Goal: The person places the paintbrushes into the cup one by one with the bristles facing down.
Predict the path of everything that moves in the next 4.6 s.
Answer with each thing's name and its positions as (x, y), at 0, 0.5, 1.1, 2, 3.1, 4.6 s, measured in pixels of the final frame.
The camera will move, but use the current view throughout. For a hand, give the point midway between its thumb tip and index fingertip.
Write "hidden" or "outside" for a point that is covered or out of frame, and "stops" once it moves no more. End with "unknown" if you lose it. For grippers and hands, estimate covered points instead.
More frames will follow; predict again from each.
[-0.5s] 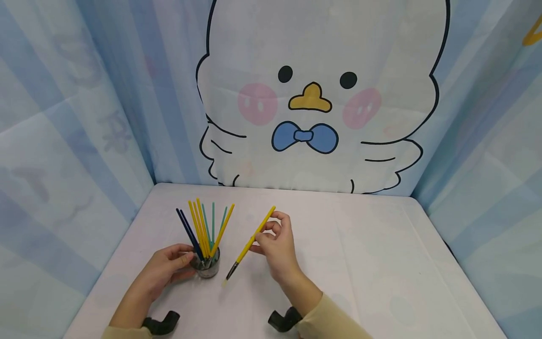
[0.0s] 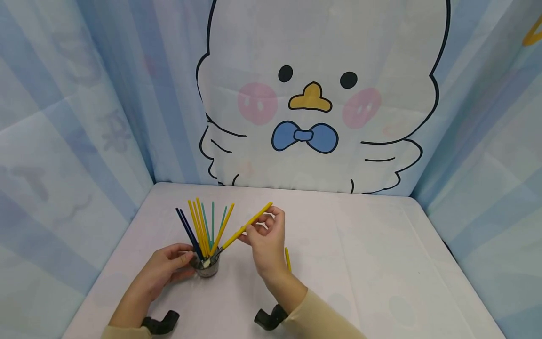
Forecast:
yellow paintbrush with white bristles: (237, 234) (227, 239) (222, 243) (222, 252) stops
yellow paintbrush with brown bristles: (290, 267) (290, 267) (290, 267) (290, 267) (290, 267) (294, 294)
right hand: (256, 215) (241, 223) (233, 227) (243, 235) (275, 239) (288, 260)

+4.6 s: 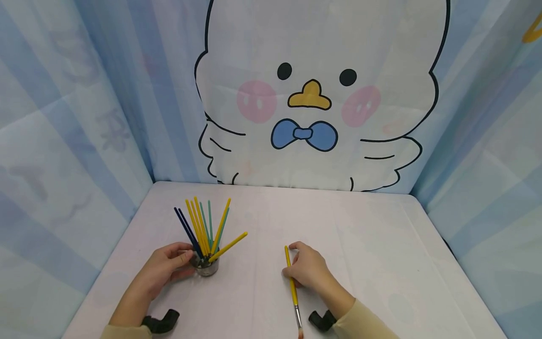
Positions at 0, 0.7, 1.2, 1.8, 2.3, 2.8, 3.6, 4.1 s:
yellow paintbrush with brown bristles: (294, 293) (296, 289) (282, 281) (255, 272) (238, 261) (235, 247) (230, 239) (226, 242)
right hand: (288, 258) (290, 257) (282, 246) (268, 238) (258, 232) (256, 227) (246, 225) (240, 229)

